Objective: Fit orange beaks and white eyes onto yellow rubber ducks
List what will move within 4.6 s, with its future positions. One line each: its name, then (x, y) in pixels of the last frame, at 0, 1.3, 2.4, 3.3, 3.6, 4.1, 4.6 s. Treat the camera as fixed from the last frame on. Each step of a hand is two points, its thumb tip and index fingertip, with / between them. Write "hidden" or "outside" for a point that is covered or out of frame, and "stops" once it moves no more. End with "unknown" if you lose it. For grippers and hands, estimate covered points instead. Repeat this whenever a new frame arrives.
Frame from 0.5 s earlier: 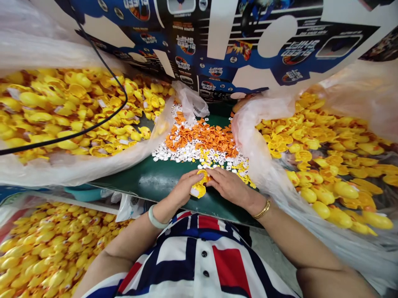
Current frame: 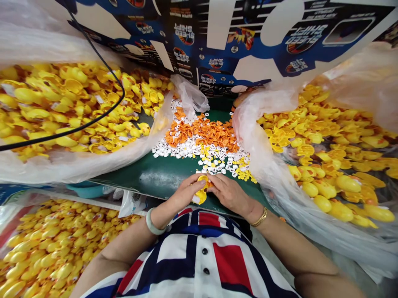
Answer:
yellow duck half with white label: (201, 192) (177, 165) (195, 162) (192, 165) (198, 170) (200, 175) (200, 179)
plain yellow duck half: hidden hidden hidden (231, 190) (229, 193) (211, 173) (205, 175)
left hand: (205, 182)/(208, 178) (172, 152)/(179, 153) (195, 150)/(200, 150) (192, 151)/(198, 150) (195, 153)/(205, 158) (195, 153)/(210, 162) (195, 155)/(209, 162)
right hand: (208, 190)/(201, 175) (191, 167)/(191, 167) (281, 151)/(276, 147) (229, 183)/(223, 177) (239, 204)/(223, 197) (211, 186)/(206, 171) (203, 186)/(200, 177)

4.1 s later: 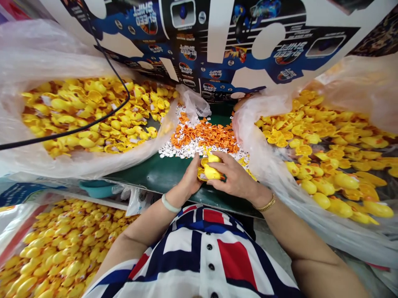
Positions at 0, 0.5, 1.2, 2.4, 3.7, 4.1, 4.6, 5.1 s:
yellow duck half with white label: (203, 171) (203, 174) (204, 177) (204, 178) (50, 222) hidden hidden hidden
plain yellow duck half: (213, 168) (207, 171) (211, 173) (208, 179) (48, 218) hidden hidden hidden
left hand: (198, 152)/(212, 159) (198, 154)/(211, 160) (214, 183)/(215, 162) (209, 167)/(207, 167) (76, 203)/(49, 204) (167, 155)/(168, 148) (190, 152)/(190, 152) (199, 163)/(199, 158)
right hand: (212, 180)/(208, 167) (205, 180)/(202, 173) (207, 179)/(207, 172) (200, 185)/(207, 172) (204, 163)/(204, 165) (202, 164)/(204, 167) (201, 158)/(197, 157) (206, 160)/(202, 159)

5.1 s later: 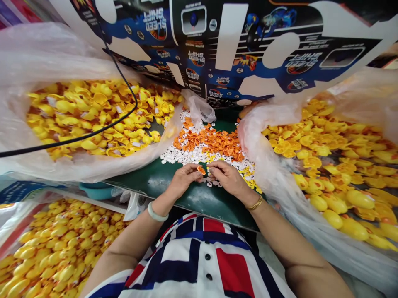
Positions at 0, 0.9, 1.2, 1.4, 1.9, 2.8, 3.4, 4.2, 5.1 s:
white eye piece: (208, 169) (208, 168) (204, 172) (201, 173) (201, 161) hidden hidden hidden hidden
yellow duck half with white label: hidden hidden (152, 137) (158, 136) (177, 163) (198, 181) (198, 193) (186, 182) (195, 174)
left hand: (203, 173)/(202, 167) (204, 170)/(207, 169) (153, 142)/(155, 135) (155, 143)/(156, 134) (174, 150)/(177, 152) (198, 171)/(204, 168) (202, 180)/(208, 178) (187, 170)/(193, 165) (194, 161)/(196, 160)
right hand: (210, 169)/(205, 168) (207, 175)/(207, 165) (203, 178)/(202, 170) (199, 179)/(199, 172) (201, 168)/(198, 158) (208, 177)/(206, 173) (208, 191)/(201, 179) (212, 177)/(213, 179) (214, 174)/(211, 174)

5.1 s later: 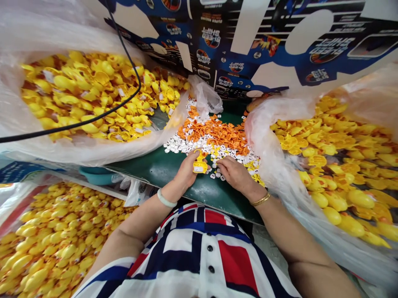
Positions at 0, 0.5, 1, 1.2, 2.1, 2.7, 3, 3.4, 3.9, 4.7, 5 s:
yellow duck half with white label: (200, 164) (202, 166) (210, 167) (211, 163) (211, 167) (205, 159) (202, 155) (201, 155) (198, 155) (206, 175) (205, 176)
plain yellow duck half: hidden hidden hidden hidden hidden hidden hidden hidden (249, 185) (238, 189) (214, 175)
left hand: (201, 151)/(202, 151) (203, 153)/(204, 155) (210, 154)/(211, 157) (210, 149)/(213, 152) (212, 152)/(212, 155) (208, 147)/(210, 147) (204, 143)/(205, 142) (201, 144)/(203, 143) (197, 143)/(200, 144) (202, 154)/(214, 162) (200, 156)/(218, 165)
right hand: (219, 165)/(216, 166) (209, 179)/(206, 175) (212, 183)/(209, 179) (218, 183)/(215, 182) (216, 182)/(211, 177) (242, 162)/(240, 160) (287, 146)/(287, 142) (285, 142)/(294, 135) (260, 185)/(254, 181) (236, 199)/(231, 186) (209, 189)/(206, 171)

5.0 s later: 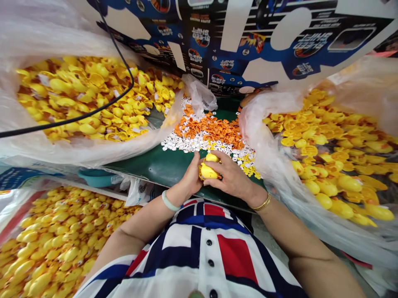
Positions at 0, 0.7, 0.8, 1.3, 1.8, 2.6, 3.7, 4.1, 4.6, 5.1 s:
yellow duck half with white label: (203, 170) (202, 175) (203, 175) (200, 174) (191, 167) (168, 183) hidden hidden hidden hidden
plain yellow duck half: (210, 167) (206, 173) (207, 174) (204, 170) (194, 166) (171, 184) hidden hidden hidden hidden
orange duck beak: hidden hidden hidden hidden hidden hidden hidden (175, 165) (165, 166) (170, 166)
left hand: (197, 151)/(214, 159) (205, 154)/(216, 159) (210, 162)/(214, 159) (204, 180)/(203, 161) (194, 169)/(189, 156) (172, 167)/(171, 169) (154, 173)/(154, 172) (179, 167)/(178, 163) (167, 167)/(167, 163) (172, 166)/(171, 162)
right hand: (206, 181)/(203, 164) (202, 185)/(201, 160) (204, 183)/(203, 158) (200, 178)/(201, 166) (192, 177)/(197, 166) (170, 191)/(170, 177) (195, 134)/(197, 138) (180, 155)/(180, 160) (184, 157)/(180, 158) (186, 164)/(184, 165)

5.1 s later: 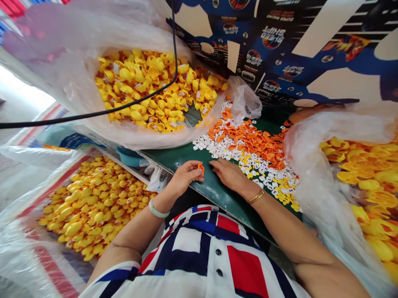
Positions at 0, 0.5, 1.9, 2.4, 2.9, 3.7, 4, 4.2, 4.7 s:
orange duck beak: (201, 168) (216, 168) (206, 175) (207, 175) (205, 175) (206, 175) (230, 157) (233, 156) (250, 168)
white eye piece: (214, 165) (219, 164) (209, 172) (209, 172) (207, 171) (209, 172) (233, 153) (237, 153) hidden
yellow duck half with white label: hidden hidden hidden hidden hidden (196, 137) (211, 152) (226, 159) (232, 172)
left hand: (204, 169)/(202, 164) (220, 171)/(216, 166) unknown
right hand: (215, 169)/(212, 169) (220, 163)/(217, 164) (207, 177)/(208, 172) (208, 177)/(207, 173) (207, 176)/(207, 172) (208, 178)/(207, 173) (230, 159)/(227, 153) (236, 157)/(235, 150) (251, 171)/(249, 166)

